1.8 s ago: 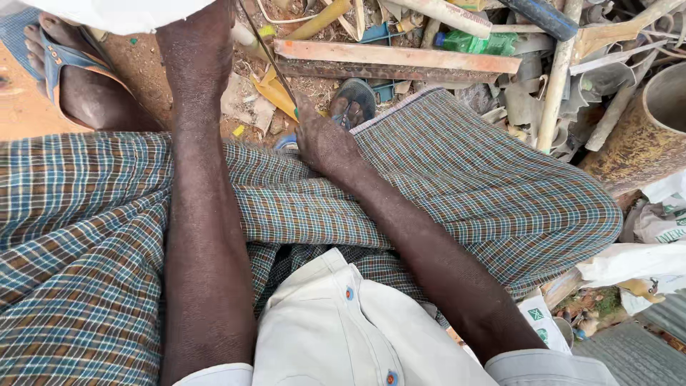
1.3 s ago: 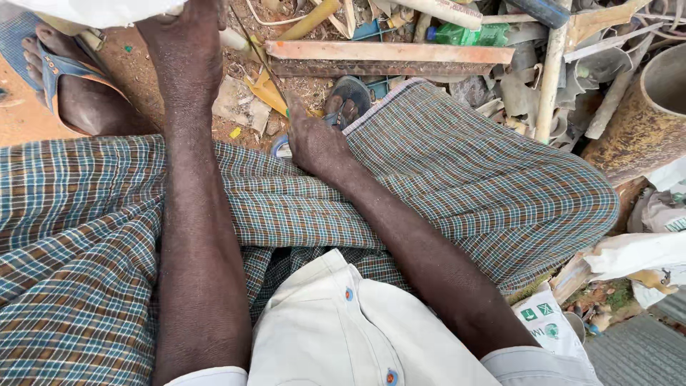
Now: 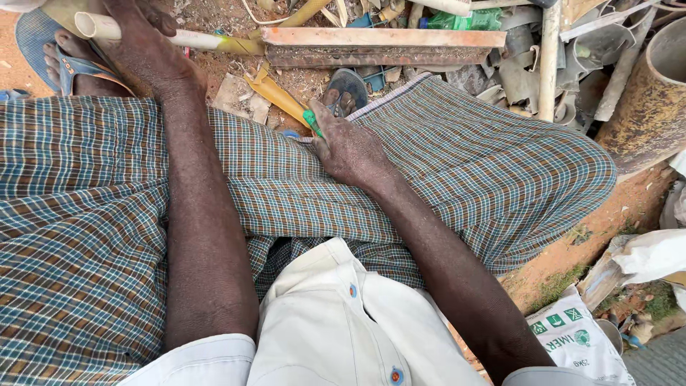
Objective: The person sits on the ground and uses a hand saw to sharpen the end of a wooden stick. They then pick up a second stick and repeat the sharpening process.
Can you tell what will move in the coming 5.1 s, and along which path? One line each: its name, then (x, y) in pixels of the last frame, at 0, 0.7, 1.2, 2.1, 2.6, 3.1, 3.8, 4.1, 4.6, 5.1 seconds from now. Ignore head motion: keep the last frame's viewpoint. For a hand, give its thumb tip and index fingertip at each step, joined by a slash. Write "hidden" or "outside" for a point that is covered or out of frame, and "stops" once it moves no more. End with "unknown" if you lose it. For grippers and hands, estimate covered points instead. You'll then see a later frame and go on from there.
green-handled saw blade: (289, 91) (274, 85) (274, 84) (289, 74) (285, 89) (301, 11) (296, 49) (299, 48) (263, 66) (267, 38)
white pipe with yellowish bent end: (193, 40) (187, 39) (201, 41) (200, 35) (200, 24) (201, 21) (220, 27) (213, 26) (223, 33) hidden
left hand: outside/(139, 4) (129, 8)/outside (138, 18)/(130, 15) (152, 5)/(145, 5) (136, 5)/(135, 6) (161, 11)/(159, 11) (174, 16)/(172, 19) (179, 13)/(179, 17) (192, 20)/(192, 25) (237, 18)/(238, 23)
right hand: (317, 144)/(319, 99) (308, 139)/(310, 93) (308, 134)/(306, 93) (320, 111)/(314, 72) (307, 122)/(304, 84) (351, 29)/(347, 8) (340, 82)/(329, 47) (339, 88)/(331, 48) (297, 113)/(289, 71) (276, 72)/(271, 26)

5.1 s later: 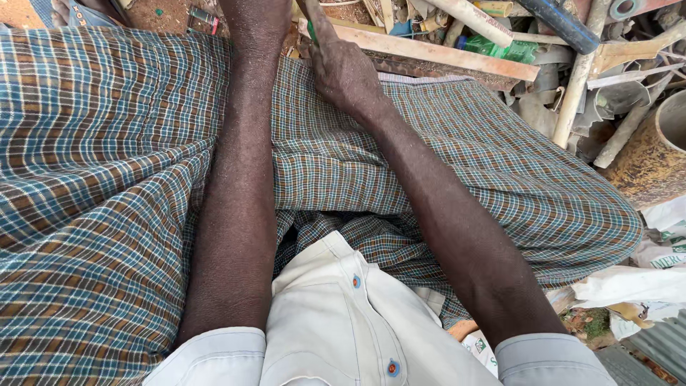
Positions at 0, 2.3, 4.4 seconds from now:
green-handled saw blade: (308, 19) (308, 46) (307, 28)
right hand: (309, 57)/(315, 8) (333, 104)/(340, 63) (315, 73)/(322, 26)

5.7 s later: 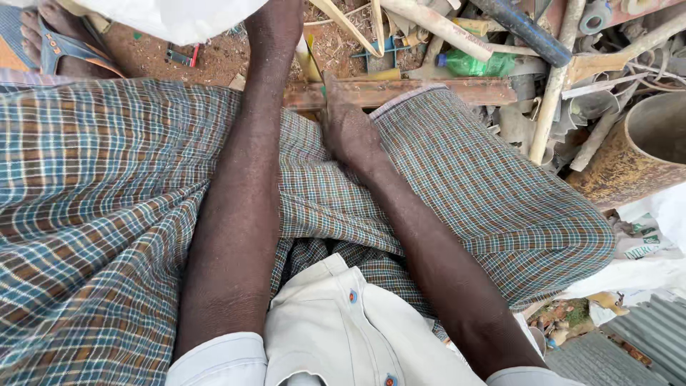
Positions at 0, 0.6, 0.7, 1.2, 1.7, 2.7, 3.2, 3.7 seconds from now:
green-handled saw blade: (317, 66) (307, 76) (307, 83) (307, 83) (267, 66) (265, 59) stops
white pipe with yellowish bent end: (304, 56) (277, 39) (267, 35) (274, 38) (225, 16) (249, 28) (247, 22) (258, 38)
rusty orange plank: (399, 91) (399, 91) (399, 91) (399, 91) (399, 91) (405, 109) hidden hidden
right hand: (317, 110)/(327, 66) (312, 125)/(327, 80) (313, 125)/(333, 81) (311, 127)/(329, 88) (280, 128)/(294, 84) (311, 115)/(298, 69) unknown

